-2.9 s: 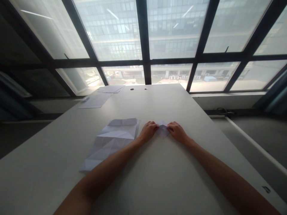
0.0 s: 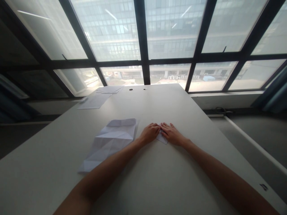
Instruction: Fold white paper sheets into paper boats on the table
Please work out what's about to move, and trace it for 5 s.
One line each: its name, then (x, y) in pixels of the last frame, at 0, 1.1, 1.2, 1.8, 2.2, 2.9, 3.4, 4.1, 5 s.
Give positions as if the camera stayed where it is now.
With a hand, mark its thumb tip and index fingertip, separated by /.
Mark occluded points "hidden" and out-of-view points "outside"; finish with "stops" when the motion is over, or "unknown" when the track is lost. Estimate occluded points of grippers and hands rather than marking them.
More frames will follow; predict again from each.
white origami paper boat: (161, 135) (165, 134) (165, 133) (162, 130) (162, 129) (164, 131) (164, 128) (162, 125) (162, 123)
left hand: (160, 129)/(163, 130) (159, 131)/(164, 126) (160, 131)/(164, 126) (162, 133)/(163, 124) (162, 134)/(157, 123) (163, 135)/(164, 127) (158, 125)/(160, 120) (159, 125)/(158, 119) (156, 123)/(158, 122)
right hand: (162, 132)/(159, 125) (175, 126)/(173, 120) (172, 126)/(169, 119) (163, 133)/(161, 125) (167, 130)/(165, 123) (169, 128)/(171, 126) (168, 123)/(168, 125) (166, 125)/(167, 119) (168, 123)/(165, 123)

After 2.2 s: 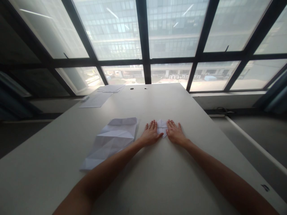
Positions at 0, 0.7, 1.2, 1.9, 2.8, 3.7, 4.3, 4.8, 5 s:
white origami paper boat: (162, 128) (165, 130) (165, 128) (163, 125) (163, 122) (161, 125) (164, 126) (161, 127) (162, 126)
left hand: (163, 134)/(157, 123) (164, 134)/(165, 126) (159, 125)/(161, 119) (160, 125)/(159, 119) (157, 123)/(159, 121) (161, 133)/(163, 124) (162, 132)/(163, 124) (159, 131)/(163, 124) (158, 131)/(163, 124)
right hand: (167, 130)/(166, 123) (170, 127)/(171, 126) (169, 123)/(169, 124) (167, 124)/(167, 119) (169, 123)/(166, 123) (161, 132)/(161, 124) (166, 130)/(171, 122) (161, 133)/(160, 124) (161, 133)/(162, 124)

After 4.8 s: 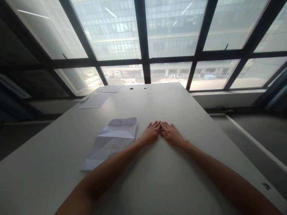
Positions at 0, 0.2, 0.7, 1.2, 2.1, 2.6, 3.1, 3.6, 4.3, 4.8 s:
left hand: (159, 131)/(163, 123) (158, 131)/(163, 123) (161, 131)/(161, 123) (161, 130)/(161, 123) (162, 129)/(160, 126) (160, 125)/(160, 126) (156, 126)/(160, 119) (159, 125)/(161, 124) (162, 128)/(160, 118) (164, 130)/(162, 130)
right hand: (161, 132)/(161, 124) (161, 133)/(162, 123) (160, 134)/(159, 125) (164, 129)/(168, 122) (166, 129)/(163, 123) (166, 128)/(163, 123) (166, 127)/(161, 122) (164, 132)/(158, 125) (165, 128)/(165, 117) (163, 129)/(164, 130)

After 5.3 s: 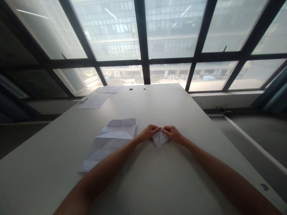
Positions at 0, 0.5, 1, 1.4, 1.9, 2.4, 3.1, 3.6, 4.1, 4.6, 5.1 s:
white origami paper boat: (160, 137) (159, 126) (159, 129) (159, 130) (160, 136) (161, 138) (161, 138) (161, 137) (161, 136) (162, 131) (162, 125)
left hand: (162, 128)/(157, 135) (162, 129)/(159, 127) (160, 126)/(158, 129) (159, 124)/(157, 130) (162, 129)/(160, 134) (164, 131)/(162, 136) (163, 129)/(161, 136) (163, 129)/(161, 135) (162, 128)/(159, 135) (158, 123)/(158, 129) (151, 118)/(155, 121)
right hand: (162, 130)/(166, 135) (162, 128)/(163, 132) (162, 135)/(163, 139) (161, 136)/(164, 139) (161, 131)/(167, 134) (161, 131)/(164, 134) (161, 129)/(164, 133) (162, 129)/(164, 133) (163, 129)/(164, 132) (167, 124)/(167, 128) (173, 119)/(173, 123)

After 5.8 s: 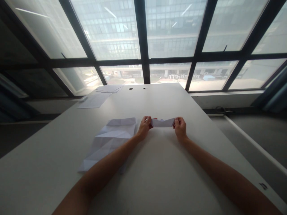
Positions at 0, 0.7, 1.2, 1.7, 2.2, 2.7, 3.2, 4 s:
white origami paper boat: (162, 123) (158, 121) (159, 126) (162, 127) (162, 130) (161, 135) stops
left hand: (150, 117)/(151, 119) (155, 120)/(155, 119) (158, 124)/(157, 123) (161, 130)/(161, 130) (161, 128)/(159, 134) (159, 125)/(158, 132) (160, 129)/(160, 132) (157, 121)/(159, 127)
right hand: (176, 117)/(175, 121) (171, 121)/(172, 123) (163, 126)/(164, 128) (163, 127)/(165, 131) (162, 128)/(164, 133) (162, 132)/(166, 136) stops

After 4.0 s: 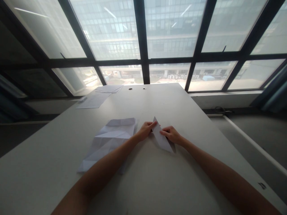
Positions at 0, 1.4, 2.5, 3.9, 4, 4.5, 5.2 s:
white origami paper boat: (161, 136) (164, 124) (168, 123) (160, 135) (160, 134) (162, 128) (162, 127)
left hand: (156, 121)/(159, 127) (163, 128)/(160, 135) (159, 124)/(157, 134) (156, 121)/(152, 128) (156, 121)/(154, 126) (162, 127)/(160, 124) (162, 126)/(163, 120)
right hand: (161, 132)/(166, 136) (165, 123)/(166, 129) (168, 120)/(169, 125) (160, 132)/(165, 136) (160, 130)/(164, 135) (164, 123)/(164, 130) (164, 124)/(164, 127)

